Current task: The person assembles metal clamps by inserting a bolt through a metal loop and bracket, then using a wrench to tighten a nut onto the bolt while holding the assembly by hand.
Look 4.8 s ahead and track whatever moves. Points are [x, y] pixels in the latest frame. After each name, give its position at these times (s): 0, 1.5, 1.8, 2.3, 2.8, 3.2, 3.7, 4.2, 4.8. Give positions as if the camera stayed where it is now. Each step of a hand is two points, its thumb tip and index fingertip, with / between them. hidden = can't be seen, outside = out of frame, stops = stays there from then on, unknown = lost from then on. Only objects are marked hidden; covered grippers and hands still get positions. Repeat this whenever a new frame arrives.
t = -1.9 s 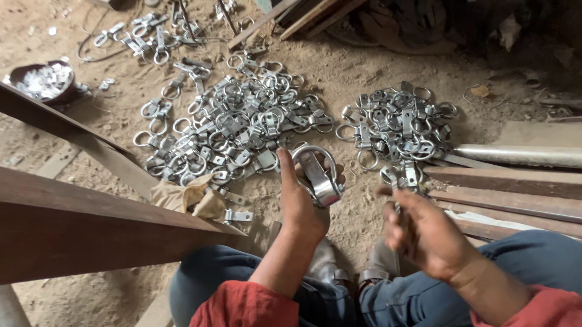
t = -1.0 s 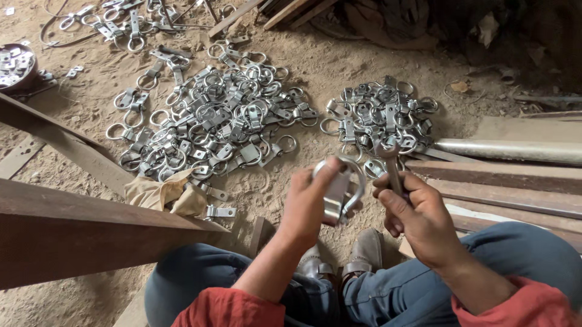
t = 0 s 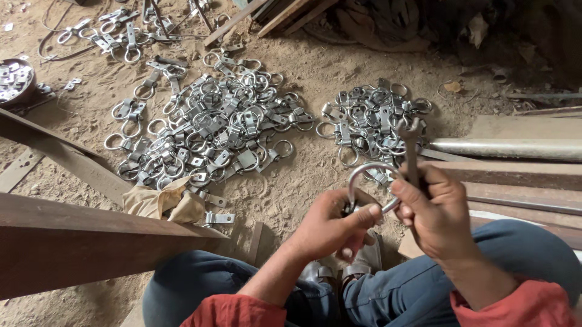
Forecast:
open-end wrench: [412, 163] [369, 209] [399, 177] [390, 164] [366, 194] [367, 207] [387, 191] [399, 184] [373, 185]
metal loop clamp with bracket: [368, 195] [334, 202] [359, 194] [342, 197] [311, 183] [314, 187] [331, 184] [329, 177] [319, 189]
left hand: [377, 209]/[377, 210] [298, 167]/[339, 159] [348, 186]/[361, 178] [329, 174]/[345, 183] [278, 157]/[309, 154] [263, 154]/[307, 137] [295, 162]/[326, 155] [294, 163]/[317, 146] [301, 162]/[321, 136]
right hand: [399, 186]/[397, 177] [356, 225]/[364, 205] [395, 190]/[390, 189] [398, 181]/[385, 174] [379, 208]/[375, 194] [371, 213]/[351, 205] [394, 190]/[381, 196] [400, 190]/[388, 192] [378, 196]/[360, 201]

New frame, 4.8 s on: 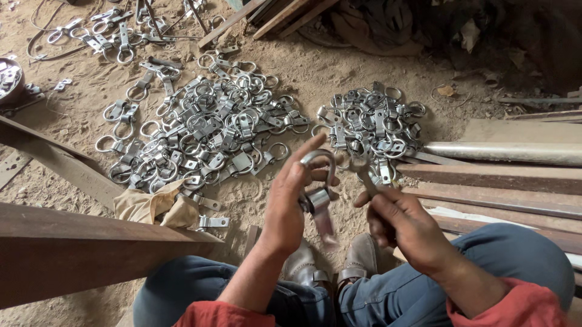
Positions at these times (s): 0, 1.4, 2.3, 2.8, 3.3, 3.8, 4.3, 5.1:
open-end wrench: [371, 188] [388, 197] [419, 222] [356, 210] [428, 172] [417, 176] [498, 215] [362, 210]
metal loop clamp with bracket: [318, 193] [317, 199] [302, 190] [308, 201] [336, 199] [318, 204] [302, 194] [304, 194]
left hand: [300, 165]/[320, 139] [275, 155]/[324, 150] [255, 156]/[302, 147] [250, 155]/[313, 151] [346, 195]/[343, 177] [282, 159]/[324, 163] [251, 161]/[300, 154] [244, 158]/[299, 151]
right hand: [377, 199]/[358, 205] [395, 197]/[391, 213] [381, 228]/[366, 207] [364, 218]/[348, 225] [435, 182]/[422, 194] [421, 189]/[405, 194] [385, 229]/[370, 212] [369, 223]/[363, 207]

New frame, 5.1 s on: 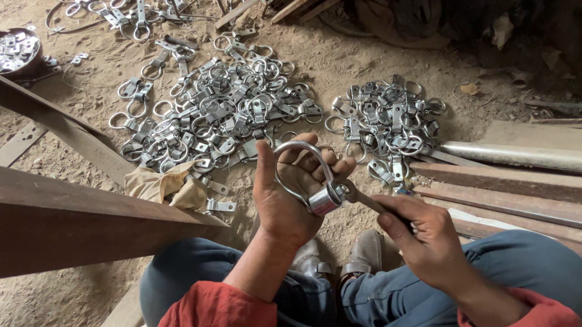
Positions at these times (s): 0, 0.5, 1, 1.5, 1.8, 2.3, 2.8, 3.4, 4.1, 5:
open-end wrench: [373, 204] [365, 210] [361, 216] [356, 215] [359, 215] [367, 203] [441, 199] [383, 228] [390, 218] [395, 207]
metal loop clamp with bracket: [314, 184] [314, 185] [311, 185] [308, 184] [311, 185] [322, 192] [330, 184] [376, 203] hidden hidden
left hand: [254, 143]/[311, 139] [268, 142]/[315, 141] [301, 147]/[316, 148] [305, 146]/[314, 150] [301, 146]/[314, 147] [263, 139]/[325, 142] [352, 161]/[350, 173] [350, 177]/[348, 170] [347, 239]/[347, 230] [268, 170]/[267, 170]
right hand: [379, 218]/[374, 201] [369, 224]/[360, 207] [363, 227]/[348, 210] [360, 227]/[344, 215] [363, 226]/[353, 223] [377, 216]/[354, 218] [459, 218]/[432, 234] [382, 261]/[368, 262] [385, 248]/[372, 247] [388, 229]/[378, 232]

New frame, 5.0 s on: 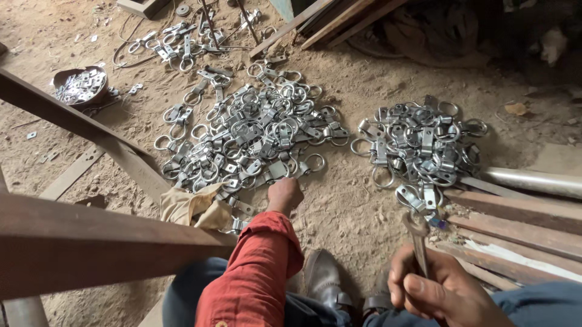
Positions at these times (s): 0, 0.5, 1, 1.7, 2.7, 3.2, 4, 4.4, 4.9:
open-end wrench: [420, 253] [437, 254] [454, 255] [407, 256] [426, 287] [377, 253] [353, 263] [374, 248] [358, 257]
metal loop clamp with bracket: hidden hidden [285, 157] [290, 146] [311, 224] [330, 230] [319, 225] [314, 224] [317, 230]
left hand: [295, 192]/[294, 192] [293, 182]/[290, 176] [283, 163]/[282, 162] [264, 136]/[275, 137] [276, 181]/[308, 175] [282, 184]/[323, 170] [295, 189]/[327, 186] [262, 190]/[315, 184] [270, 202]/[310, 203]

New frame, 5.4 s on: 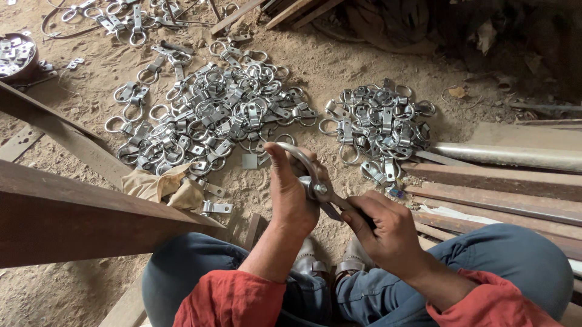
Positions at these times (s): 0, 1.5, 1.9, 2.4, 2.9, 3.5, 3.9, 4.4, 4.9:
open-end wrench: [350, 209] [356, 211] [345, 216] [352, 219] [385, 190] [403, 199] [362, 213] [354, 208] [359, 208]
metal loop clamp with bracket: [309, 182] [313, 192] [302, 189] [318, 198] [309, 174] [314, 174] [311, 185] [304, 194] [322, 196]
left hand: [266, 151]/[308, 161] [282, 141]/[303, 175] [252, 157]/[289, 175] [295, 143]/[315, 179] [266, 138]/[315, 141] [269, 141]/[318, 140] [253, 148]/[305, 125] [272, 166]/[307, 141] [349, 205]/[340, 161]
right hand: [345, 215]/[347, 206] [353, 220]/[353, 206] [337, 224]/[339, 214] [352, 224]/[354, 214] [368, 195]/[371, 172] [387, 196]/[380, 184] [348, 223]/[345, 214] [333, 234]/[347, 227] [341, 229]/[344, 222]

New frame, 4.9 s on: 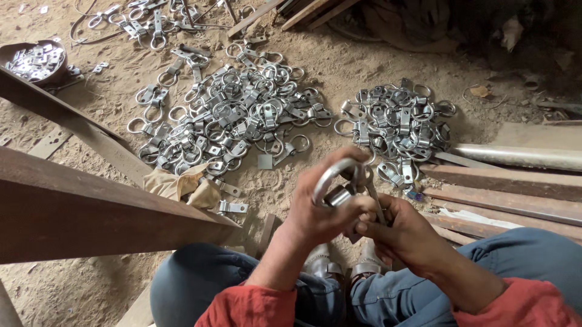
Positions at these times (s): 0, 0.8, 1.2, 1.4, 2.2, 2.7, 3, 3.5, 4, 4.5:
open-end wrench: [376, 204] [422, 199] [388, 198] [369, 213] [384, 218] [382, 251] [370, 241] [359, 200] [356, 210] [362, 218]
metal loop clamp with bracket: [341, 191] [318, 192] [324, 200] [326, 199] [329, 198] [327, 202] [325, 196] [318, 189] [316, 187] [335, 208]
left hand: [372, 199]/[362, 155] [275, 149]/[328, 141] [280, 156]/[334, 148] [283, 157]/[333, 146] [293, 156]/[324, 152] [294, 146]/[326, 172] [296, 146]/[323, 164] [275, 155]/[301, 168] [272, 164]/[303, 177] [321, 155]/[329, 179]
right hand: [359, 224]/[361, 218] [399, 216]/[382, 205] [370, 221]/[368, 212] [351, 241]/[346, 232] [359, 238]/[357, 236] [356, 251]/[349, 222] [353, 242]/[347, 213] [364, 205]/[354, 199] [358, 220]/[346, 198] [369, 230]/[356, 206]

